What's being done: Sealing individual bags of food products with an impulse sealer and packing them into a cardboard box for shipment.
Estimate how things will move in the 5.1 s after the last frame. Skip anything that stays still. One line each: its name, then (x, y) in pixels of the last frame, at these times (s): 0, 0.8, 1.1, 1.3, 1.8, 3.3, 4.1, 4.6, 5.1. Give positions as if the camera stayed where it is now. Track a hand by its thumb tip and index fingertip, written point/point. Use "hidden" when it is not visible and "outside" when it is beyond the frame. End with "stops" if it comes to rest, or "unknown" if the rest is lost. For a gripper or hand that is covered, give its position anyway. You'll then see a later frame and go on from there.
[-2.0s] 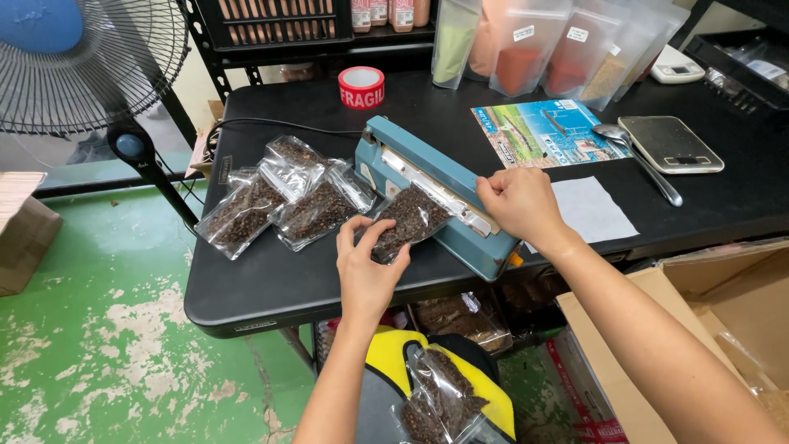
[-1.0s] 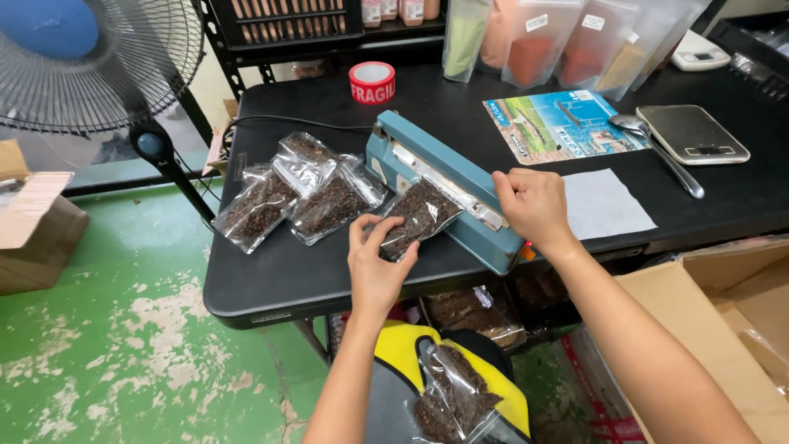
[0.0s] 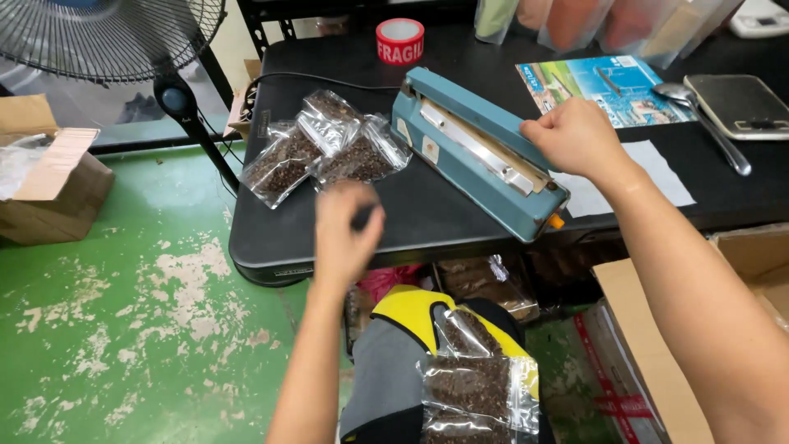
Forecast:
clear bag of dark spice: (361, 157) (472, 161) (465, 167) (465, 168) (464, 168) (447, 167) (410, 183) stops
clear bag of dark spice: (286, 162) (286, 162) (286, 162) (286, 162) (286, 162) (286, 162) (446, 170) (452, 170) (452, 169)
left hand: (383, 217)/(377, 204) (451, 190)/(448, 166) (449, 196)/(443, 174) (448, 197)/(442, 174) (447, 197)/(442, 174) (441, 206)/(427, 176) (428, 200)/(431, 165) (441, 199)/(438, 170) (442, 198)/(439, 169)
right hand: (529, 127)/(538, 152) (503, 75)/(553, 137) (504, 107)/(551, 160) (505, 113)/(551, 164) (506, 118)/(548, 169) (527, 129)/(548, 165) (528, 80)/(533, 101) (522, 133)/(535, 168) (522, 133)/(532, 168)

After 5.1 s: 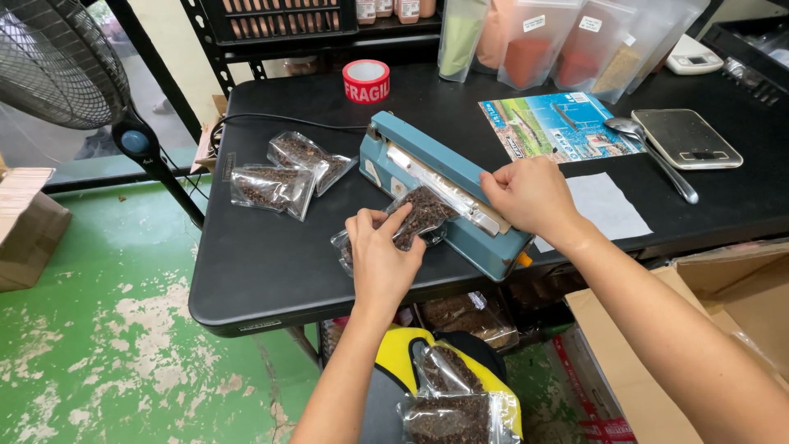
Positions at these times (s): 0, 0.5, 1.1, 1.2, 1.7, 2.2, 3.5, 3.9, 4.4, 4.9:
blue impulse sealer: (441, 196) (441, 194) (438, 194) (439, 194) (444, 195) (448, 196) (446, 199) (452, 194) (461, 196) (447, 198)
clear bag of dark spice: (422, 212) (422, 211) (422, 210) (423, 210) (425, 210) (426, 211) (333, 224) stops
clear bag of dark spice: (271, 189) (271, 189) (271, 189) (271, 189) (271, 189) (271, 189) (408, 215) (465, 208) (451, 201) (426, 221)
left hand: (413, 241)/(408, 213) (415, 241)/(408, 212) (415, 242)/(407, 212) (414, 243)/(407, 212) (416, 245)/(408, 214) (416, 245)/(408, 214) (376, 218)/(360, 197) (461, 203)/(437, 172) (448, 200)/(426, 180) (415, 232)/(393, 218)
right hand: (487, 174)/(500, 207) (489, 180)/(497, 209) (489, 181)/(498, 209) (490, 180)/(498, 210) (491, 180)/(505, 213) (492, 180)/(502, 206) (491, 137)/(498, 154) (482, 131)/(491, 153) (484, 160)/(494, 186) (488, 181)/(504, 210)

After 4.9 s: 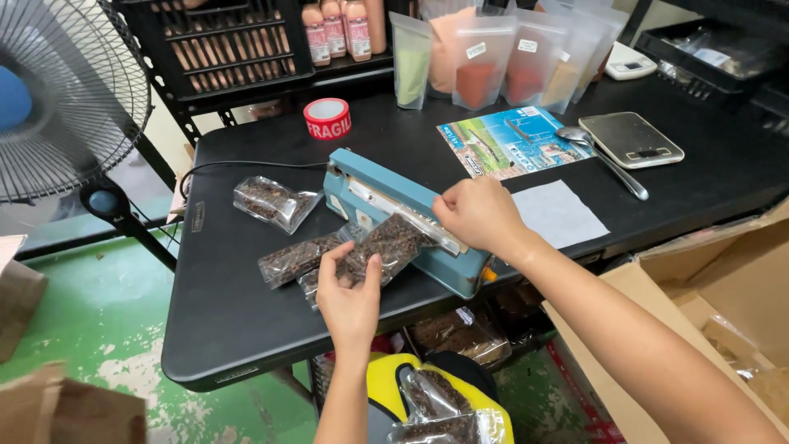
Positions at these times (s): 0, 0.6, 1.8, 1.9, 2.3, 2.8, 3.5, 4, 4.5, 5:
clear bag of dark spice: (302, 259) (302, 259) (302, 259) (302, 259) (302, 259) (302, 259) (302, 259) (302, 259) (314, 248) (278, 238)
clear bag of dark spice: (386, 247) (384, 257) (385, 254) (385, 255) (387, 254) (387, 254) (324, 246) (235, 257) stops
left hand: (375, 259)/(353, 247) (370, 277)/(352, 268) (371, 270)/(350, 259) (372, 270)/(350, 259) (369, 276)/(349, 265) (370, 272)/(349, 261) (323, 263)/(292, 253) (294, 280)/(254, 240) (297, 272)/(292, 250) (276, 259)/(261, 249)
right hand: (440, 202)/(459, 227) (442, 205)/(457, 232) (443, 205)/(456, 235) (444, 204)/(457, 234) (445, 205)/(459, 235) (446, 203)/(461, 235) (447, 190)/(467, 216) (444, 179)/(465, 206) (409, 184)/(423, 190) (348, 299)/(346, 249)

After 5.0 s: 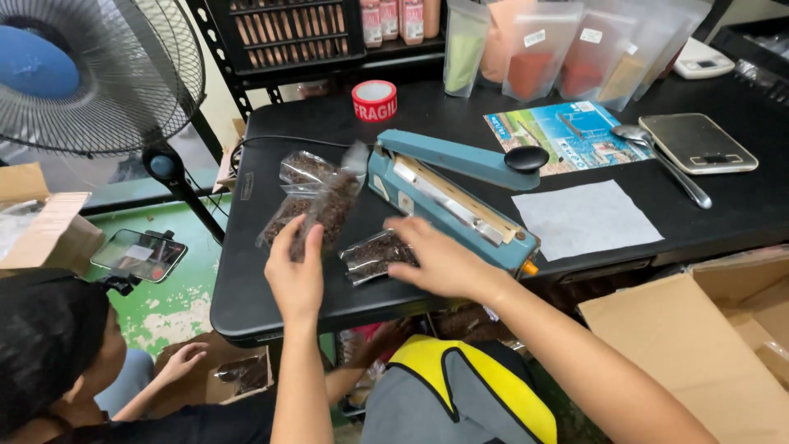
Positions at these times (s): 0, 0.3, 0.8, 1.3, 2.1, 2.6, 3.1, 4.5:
clear bag of dark spice: (330, 206) (402, 234) (357, 214) (340, 225) (360, 224) stops
clear bag of dark spice: (308, 171) (308, 171) (308, 171) (308, 171) (319, 176) (372, 189) (409, 241) (424, 230)
left hand: (322, 228)/(308, 217) (360, 243)/(368, 230) (346, 222)/(323, 213) (357, 245)/(305, 222) (323, 190)/(313, 184) (365, 174)/(371, 177) (384, 253)/(372, 236) (415, 240)/(390, 230)
right hand: (389, 273)/(390, 225) (425, 190)/(426, 178) (410, 274)/(408, 233) (404, 279)/(389, 251) (390, 272)/(380, 245) (399, 204)/(389, 144) (472, 239)/(465, 230) (505, 205)/(477, 183)

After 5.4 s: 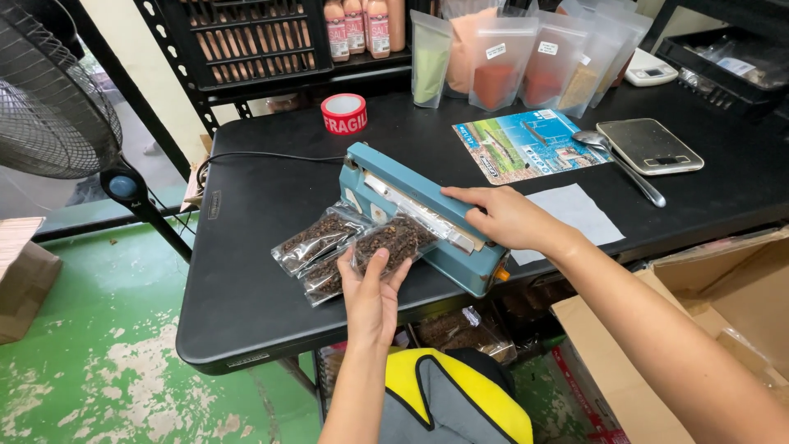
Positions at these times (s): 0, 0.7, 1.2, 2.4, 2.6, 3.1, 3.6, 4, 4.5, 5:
clear bag of dark spice: (394, 242) (397, 243) (398, 244) (320, 233) (323, 236) (323, 239) (326, 237) (322, 235) (300, 221) (300, 221)
large open cardboard box: (709, 333) (709, 333) (709, 333) (709, 333) (709, 333) (709, 333) (709, 333) (709, 333) (709, 333) outside
left hand: (383, 252)/(356, 243) (377, 259)/(358, 251) (379, 265)/(355, 252) (327, 263)/(305, 235) (328, 269)/(304, 239) (332, 266)/(299, 243) (336, 263)/(305, 240) (339, 274)/(304, 241) (357, 273)/(326, 256) (655, 371)/(702, 346)
right hand: (471, 211)/(444, 190) (480, 214)/(465, 227) (475, 207)/(472, 228) (350, 292)/(328, 256) (346, 295)/(329, 258) (360, 291)/(359, 253) (385, 278)/(386, 245) (405, 288)/(405, 260) (563, 323)/(556, 301) (701, 399)/(746, 389)

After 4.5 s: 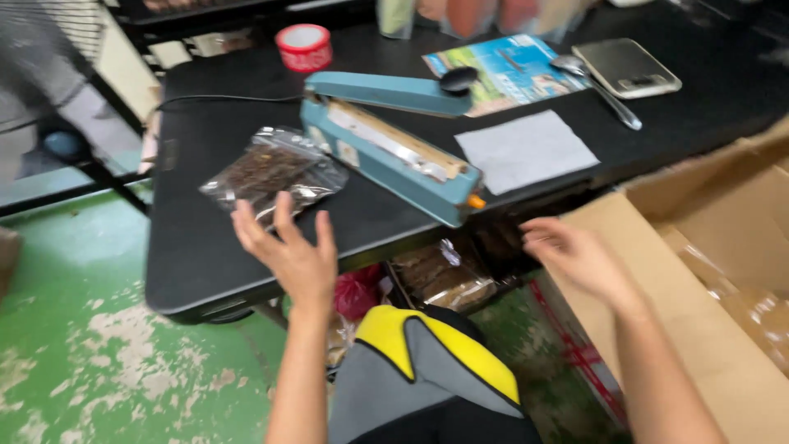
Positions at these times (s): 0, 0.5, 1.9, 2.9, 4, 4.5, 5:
large open cardboard box: (703, 265) outside outside outside outside (778, 251) outside
left hand: (323, 213)/(288, 196) (618, 287)/(661, 261) (653, 311)/(683, 287) (653, 316)/(682, 288) (644, 305)/(693, 284) (650, 302)/(695, 279) (648, 301)/(694, 276)
right hand: (532, 248)/(526, 228) (658, 309)/(698, 296) (660, 318)/(686, 309) (656, 316)/(685, 307) (513, 408)/(524, 395) unknown

